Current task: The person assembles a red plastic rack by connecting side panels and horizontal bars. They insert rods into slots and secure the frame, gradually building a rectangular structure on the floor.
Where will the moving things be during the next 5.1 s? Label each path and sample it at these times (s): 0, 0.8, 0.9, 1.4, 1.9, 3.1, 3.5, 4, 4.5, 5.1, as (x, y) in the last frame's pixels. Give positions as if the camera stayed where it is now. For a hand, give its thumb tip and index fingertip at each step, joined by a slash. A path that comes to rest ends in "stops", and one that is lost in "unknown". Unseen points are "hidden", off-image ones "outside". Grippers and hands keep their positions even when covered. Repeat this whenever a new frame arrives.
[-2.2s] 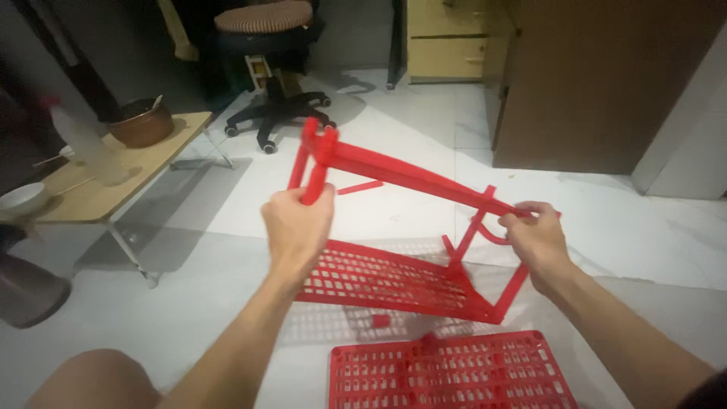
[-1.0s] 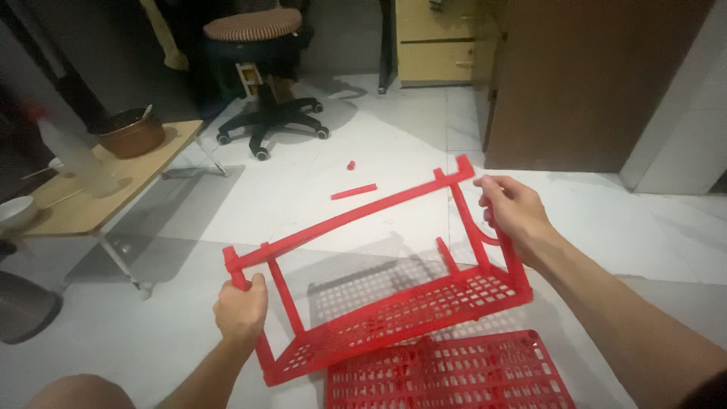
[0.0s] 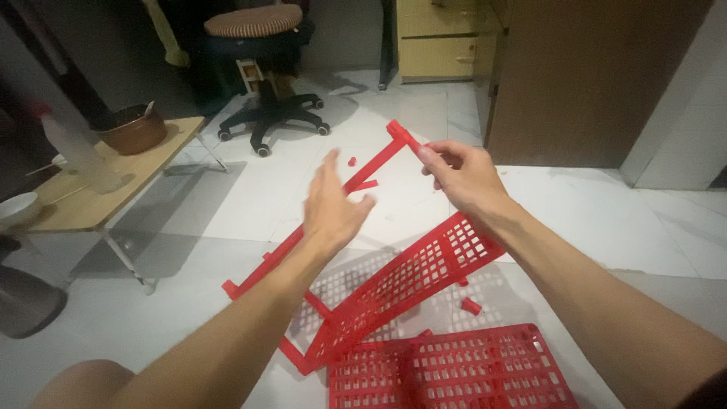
red plastic rack frame: (369, 256) (359, 255) (357, 255) (353, 253) (354, 252) (361, 265) (368, 263) (370, 260) (413, 234) (409, 206)
left hand: (369, 199)/(331, 153) (386, 170)/(382, 167) (384, 167)/(378, 165) (371, 171)/(371, 169) (372, 174)/(374, 169) (376, 196)/(393, 181) (382, 189)/(395, 176) (383, 195)/(397, 178) (389, 179)/(395, 165) (378, 147)/(359, 138)
right hand: (423, 153)/(422, 156) (397, 166)/(392, 165) (394, 168)/(388, 165) (385, 169)/(381, 167) (385, 173)/(392, 182) (401, 202)/(414, 224) (407, 192)/(423, 196) (402, 203)/(417, 222) (403, 185)/(415, 197) (367, 215)/(372, 202)

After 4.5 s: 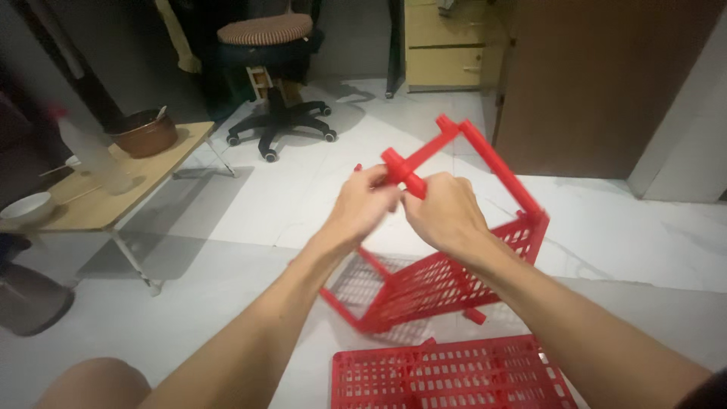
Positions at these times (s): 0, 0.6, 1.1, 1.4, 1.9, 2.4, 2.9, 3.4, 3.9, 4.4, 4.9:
red plastic rack frame: (418, 244) (415, 217) (400, 236) (399, 238) (399, 236) (397, 242) (389, 256) (386, 258) (393, 269) (394, 270) (394, 275)
left hand: (395, 189)/(402, 175) (385, 157)/(366, 148) (381, 160)/(367, 155) (377, 157)/(365, 155) (380, 157)/(369, 159) (382, 169)/(369, 166) (372, 183)/(356, 181) (361, 191)/(347, 186) (365, 202)/(358, 194) (368, 201)/(365, 197) (380, 215)/(374, 205)
right hand: (409, 196)/(421, 207) (373, 226)/(378, 212) (395, 153)/(403, 136) (400, 157)/(401, 148) (398, 164)/(402, 155) (394, 178)/(398, 160) (380, 187)/(383, 180) (378, 198)/(389, 199) (392, 213)/(398, 231) (391, 217)/(406, 235) (395, 222)/(408, 238)

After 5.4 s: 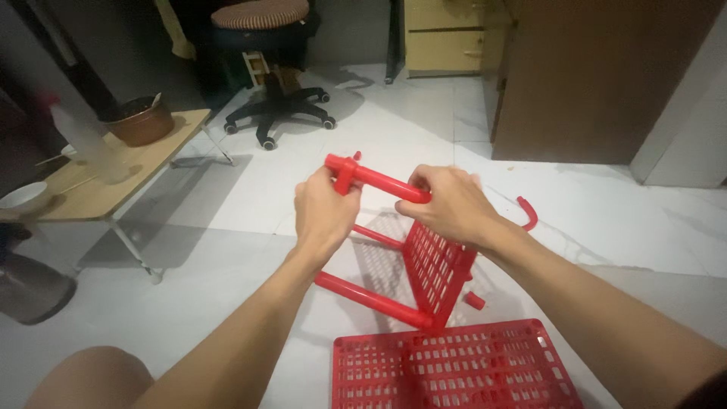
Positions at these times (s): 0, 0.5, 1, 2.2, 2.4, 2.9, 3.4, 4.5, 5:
red plastic rack frame: (389, 244) (376, 235) (391, 233) (338, 233) (335, 237) (365, 229) (425, 227) (445, 231) (450, 227)
red plastic rod: hidden hidden hidden (224, 384) (245, 377) (275, 217) (357, 209) (355, 202) (360, 214)
left hand: (357, 178)/(345, 181) (328, 193)/(315, 201) (331, 197)/(326, 201) (253, 381)/(242, 385) (259, 365)/(237, 342) (281, 207)/(289, 215) (381, 205)/(378, 208) (339, 156)/(361, 178) (341, 228)/(340, 226)
right hand: (400, 208)/(415, 198) (431, 199)/(443, 195) (449, 185)/(451, 181) (388, 229)/(386, 226) (383, 234)/(383, 228) (396, 201)/(406, 193) (469, 192)/(461, 179) (444, 211)/(435, 202) (453, 210)/(442, 204)

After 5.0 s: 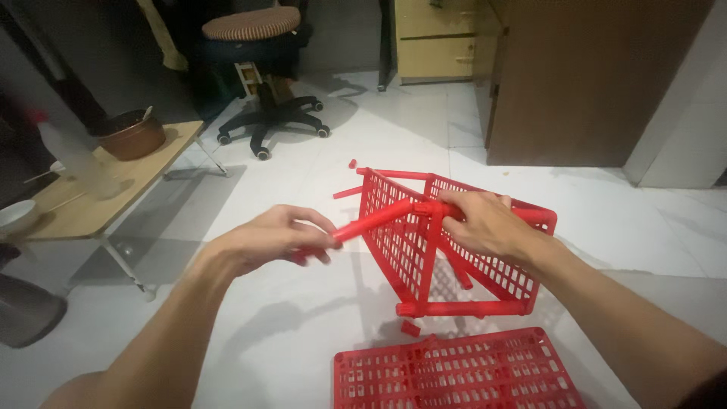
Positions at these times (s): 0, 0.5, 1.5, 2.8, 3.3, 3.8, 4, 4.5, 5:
red plastic rack frame: (445, 239) (446, 243) (438, 248) (442, 249) (437, 253) (407, 248) (398, 246) (377, 190) (341, 173)
red plastic rod: (354, 228) (353, 227) (352, 243) (349, 254) (333, 273) (289, 250) (281, 260) (324, 311) (385, 287)
left hand: (335, 244)/(334, 242) (390, 223)/(389, 215) (396, 244)/(384, 238) (414, 243)/(407, 241) (412, 265)/(409, 236) (357, 250)/(369, 238) (406, 240)/(384, 237) (344, 167)/(339, 185) (302, 170)/(317, 189)
right hand: (448, 222)/(436, 216) (443, 227)/(434, 216) (427, 239)/(424, 240) (430, 245)/(423, 242) (423, 255)/(412, 236) (460, 235)/(467, 224) (447, 226)/(452, 218) (491, 248)/(487, 256) (452, 356)/(449, 331)

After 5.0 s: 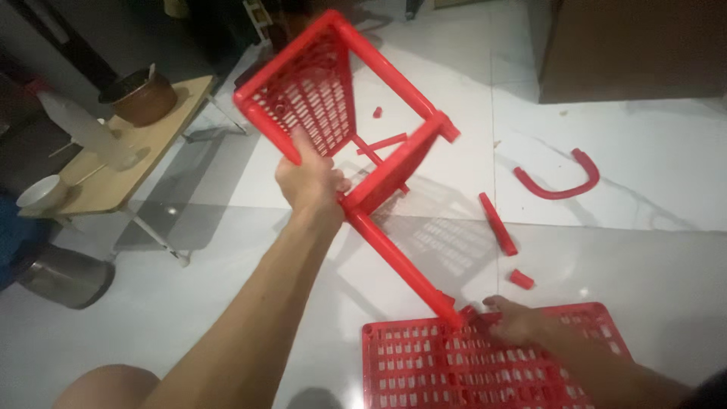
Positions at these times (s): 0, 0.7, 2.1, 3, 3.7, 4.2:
red plastic rack frame: (346, 127) (288, 135) (285, 146) (271, 156) (276, 169) (271, 183)
red plastic rod: (407, 270) (411, 223) (442, 156) (429, 148) (423, 252) (408, 292)
red plastic rod: hidden hidden (544, 283) (504, 301) (485, 209) (451, 171)
red perforated shelf panel: (498, 364) (521, 318) (514, 256) (509, 284) stops
left hand: (296, 126)/(318, 150) (262, 158)/(290, 164) (291, 159)/(290, 170) (289, 171)/(296, 176) (270, 220)/(263, 226) (293, 190)/(184, 235)
right hand: (489, 330)/(486, 300) (518, 277)/(525, 265) (552, 295)/(565, 290) (508, 298)/(501, 306) (457, 197)/(463, 181) (407, 156)/(388, 114)

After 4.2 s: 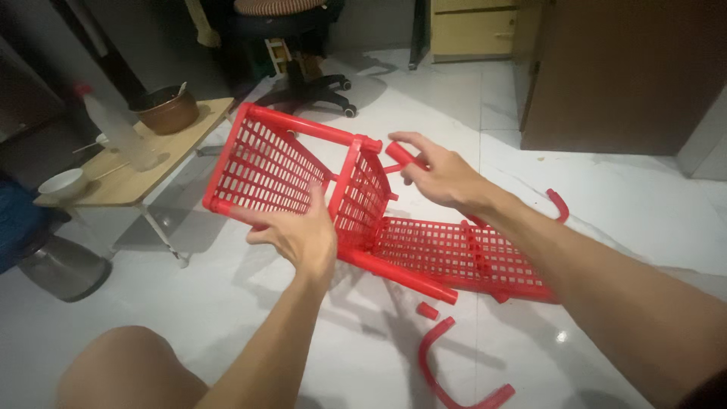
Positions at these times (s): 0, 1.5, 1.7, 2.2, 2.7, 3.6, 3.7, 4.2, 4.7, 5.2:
red plastic rack frame: (301, 182) (301, 227) (304, 227) (307, 231) (307, 231) (314, 230) (315, 229) (321, 227) stops
red plastic rod: (400, 275) (427, 272) (422, 290) (417, 301) (411, 318) (414, 311) (415, 312) (428, 304) (440, 301) (432, 309)
red plastic rod: (437, 184) (427, 187) (424, 187) (427, 183) (419, 199) (424, 194) (425, 195) (434, 192) (449, 186) (438, 193)
left hand: (318, 188)/(229, 215) (356, 218)/(347, 191) (348, 222)/(342, 189) (342, 220)/(343, 221) (342, 227)/(342, 217) (345, 216)/(343, 208) (347, 221)/(341, 213) (360, 222)/(354, 216) (372, 216)/(369, 217) (364, 223)/(362, 221)
right hand: (406, 169)/(393, 139) (365, 174)/(368, 164) (362, 184)/(371, 172) (360, 188)/(367, 176) (362, 187)/(377, 214) (360, 190)/(372, 191) (363, 190)/(377, 200) (369, 189)/(390, 183) (386, 195)/(405, 187) (379, 197)/(394, 190)

